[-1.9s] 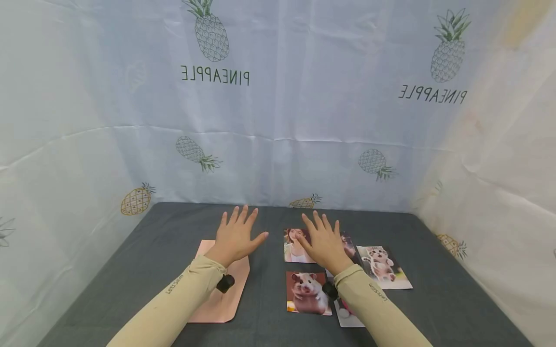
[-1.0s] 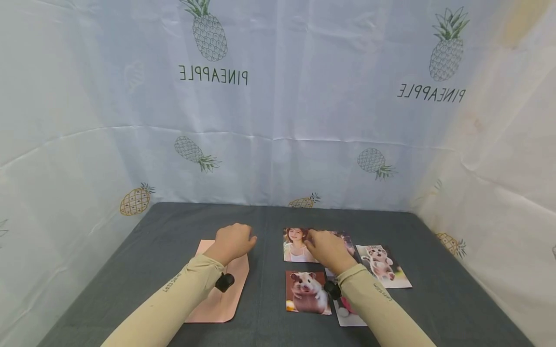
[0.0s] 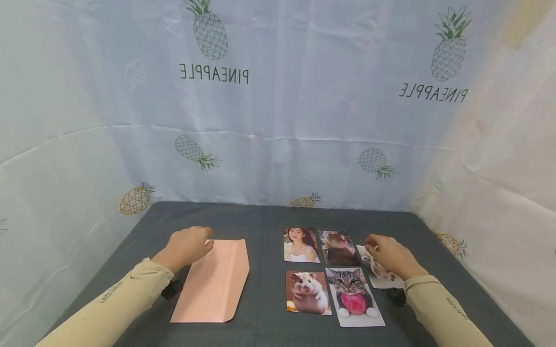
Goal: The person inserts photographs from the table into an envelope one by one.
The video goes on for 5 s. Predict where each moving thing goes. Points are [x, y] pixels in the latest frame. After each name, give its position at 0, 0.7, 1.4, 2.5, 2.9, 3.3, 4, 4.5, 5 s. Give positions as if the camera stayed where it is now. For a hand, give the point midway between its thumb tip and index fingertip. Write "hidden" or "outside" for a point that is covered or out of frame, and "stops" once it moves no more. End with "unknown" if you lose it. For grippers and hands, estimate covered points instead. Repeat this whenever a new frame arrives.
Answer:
peach envelope: [215, 280] [215, 280] [215, 279] [227, 274] [236, 274] [242, 273] [250, 273] stops
left hand: [210, 244] [214, 274] [210, 289] [223, 283] [232, 281] [239, 281] [247, 281] stops
right hand: [367, 252] [383, 267] [382, 273] stops

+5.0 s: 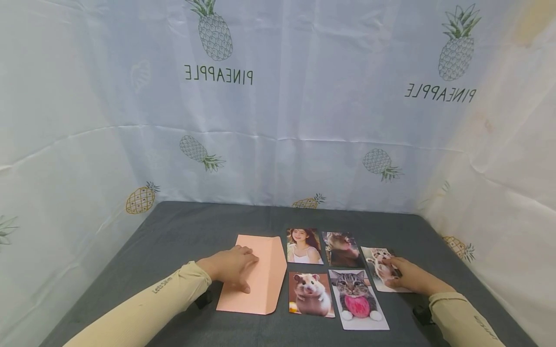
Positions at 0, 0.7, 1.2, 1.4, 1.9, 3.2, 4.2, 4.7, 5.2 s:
white kitten photo: [387, 269] [387, 269] [386, 270] [386, 269] [387, 269] [332, 243] [292, 266] [288, 267] [286, 266]
right hand: [387, 277] [392, 251] [393, 261] [394, 262] [396, 258] [346, 225] [301, 246] [297, 247] [294, 248]

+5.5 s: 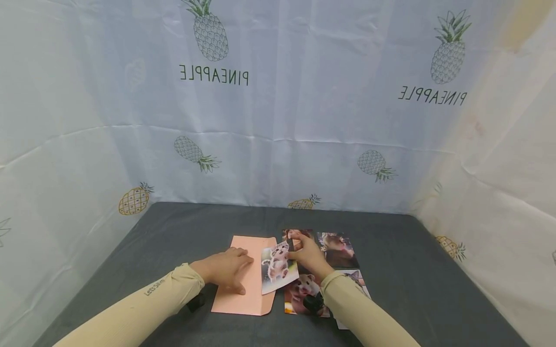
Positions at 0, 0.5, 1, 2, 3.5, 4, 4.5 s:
right hand: [288, 248] [286, 248] [289, 254] [290, 264] [286, 265] stops

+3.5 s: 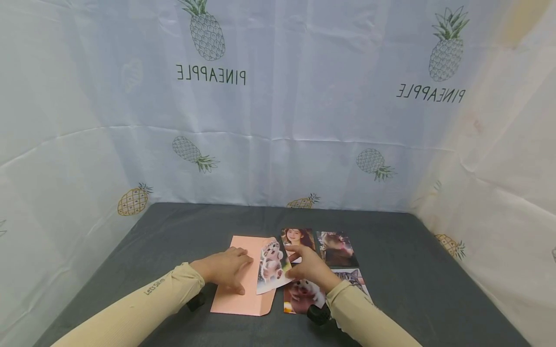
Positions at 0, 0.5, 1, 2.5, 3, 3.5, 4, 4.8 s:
white kitten photo: [273, 265] [273, 264] [272, 264] [272, 264] [270, 265] [267, 267] [265, 268] [262, 271]
right hand: [285, 264] [285, 263] [283, 262] [283, 265] [282, 267] [277, 267] [275, 269] [266, 275]

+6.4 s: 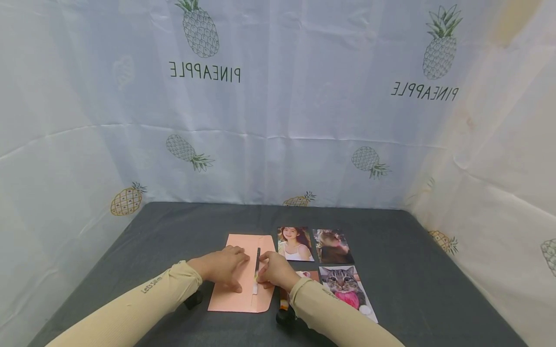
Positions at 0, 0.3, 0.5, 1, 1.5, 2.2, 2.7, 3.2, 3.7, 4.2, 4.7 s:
right hand: [256, 275] [256, 275] [256, 275] [256, 276] [256, 276] [266, 258] [303, 247] [343, 252] [358, 269] [356, 277] [357, 279]

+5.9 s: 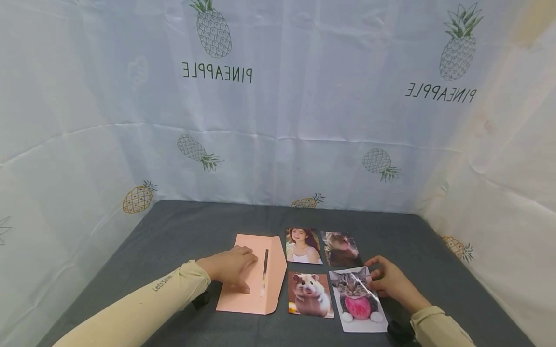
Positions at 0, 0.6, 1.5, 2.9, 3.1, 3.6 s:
tabby cat with pink ball photo: [358, 299] [366, 295] [344, 272] [289, 264] stops
right hand: [370, 280] [377, 272] [358, 251] [304, 245] stops

